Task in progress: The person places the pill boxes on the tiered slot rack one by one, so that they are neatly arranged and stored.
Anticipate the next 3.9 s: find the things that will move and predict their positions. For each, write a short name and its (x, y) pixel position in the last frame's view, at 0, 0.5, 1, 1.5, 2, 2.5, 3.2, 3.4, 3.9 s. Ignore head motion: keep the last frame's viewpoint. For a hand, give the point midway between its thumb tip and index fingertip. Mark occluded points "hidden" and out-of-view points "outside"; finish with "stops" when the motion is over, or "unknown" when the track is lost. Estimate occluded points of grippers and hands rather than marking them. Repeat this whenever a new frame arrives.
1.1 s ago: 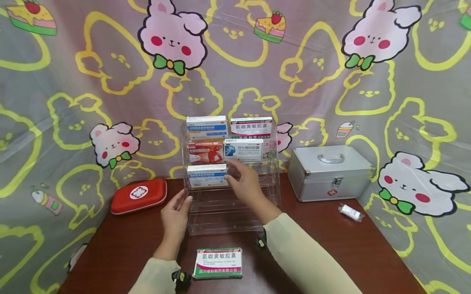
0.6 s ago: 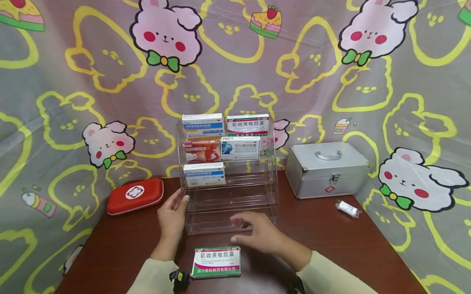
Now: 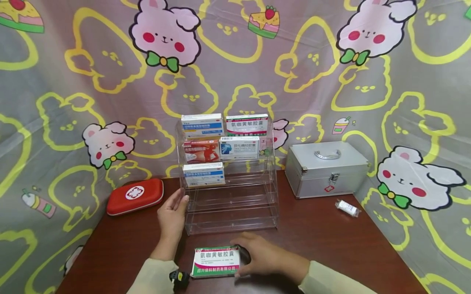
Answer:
white, green and pink pill box: (216, 261) (218, 260) (222, 254) (230, 241) (257, 171) (249, 157) (246, 167) (246, 167) (244, 170)
right hand: (232, 260) (236, 259) (240, 250) (247, 232) (276, 170) (267, 150) (262, 156) (263, 157) (262, 162)

